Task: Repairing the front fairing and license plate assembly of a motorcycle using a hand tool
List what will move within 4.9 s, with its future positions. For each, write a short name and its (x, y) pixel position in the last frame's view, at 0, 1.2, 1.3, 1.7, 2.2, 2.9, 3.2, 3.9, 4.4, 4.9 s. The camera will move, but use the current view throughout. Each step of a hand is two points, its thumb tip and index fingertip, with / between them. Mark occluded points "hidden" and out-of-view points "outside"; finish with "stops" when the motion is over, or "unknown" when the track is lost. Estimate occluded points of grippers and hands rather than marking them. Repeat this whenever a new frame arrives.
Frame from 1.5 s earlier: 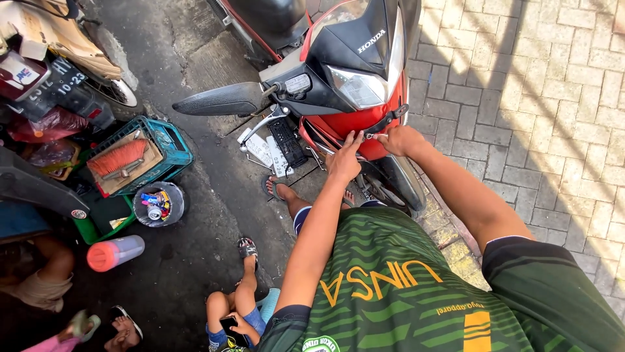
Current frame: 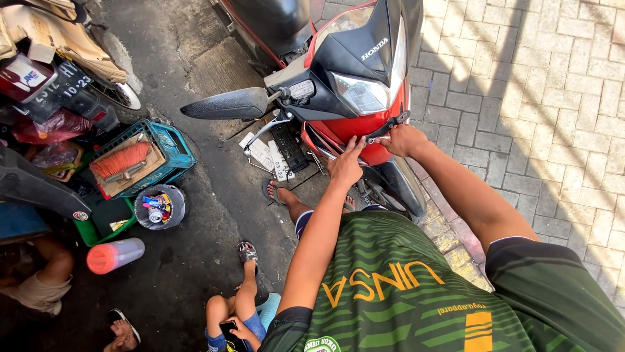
small silver wrench: (379, 140) (371, 146) (375, 151) (413, 170) (409, 169) (379, 143) (376, 142) (372, 145) (372, 151) (396, 148)
left hand: (354, 166)/(364, 137) (354, 164)/(363, 137) (353, 159)/(360, 137) (354, 149)/(352, 149) (353, 150)/(351, 150) (355, 149)/(354, 148) (354, 150)/(353, 147) (355, 150)/(354, 147) (338, 165)/(340, 167) (234, 240)/(241, 236)
right hand: (378, 140)/(396, 142) (370, 148)/(362, 168) (376, 151)/(371, 170) (413, 172)/(400, 189) (410, 168)/(398, 187) (382, 143)/(391, 146) (379, 141)/(390, 142) (375, 146)/(381, 155) (375, 153)/(376, 161) (388, 154)/(384, 164)

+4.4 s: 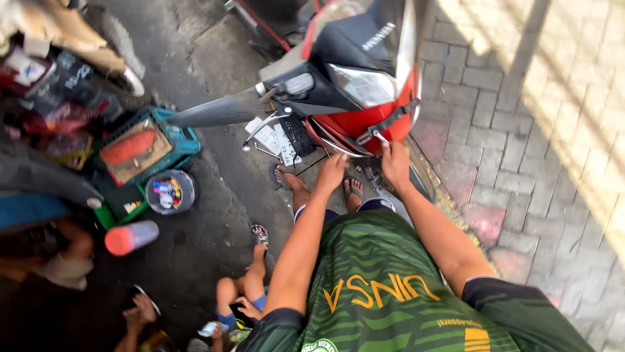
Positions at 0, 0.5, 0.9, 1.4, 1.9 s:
small silver wrench: (381, 138) (407, 134) (304, 190) (259, 208) (215, 195)
left hand: (344, 154)/(347, 156) (242, 230)/(249, 226) (299, 188)/(298, 183) (252, 208)/(256, 210) (203, 193)/(211, 193)
right hand: (384, 141)/(386, 149) (398, 141)/(393, 151) (305, 192)/(313, 197) (262, 209)/(269, 209) (223, 197)/(231, 202)

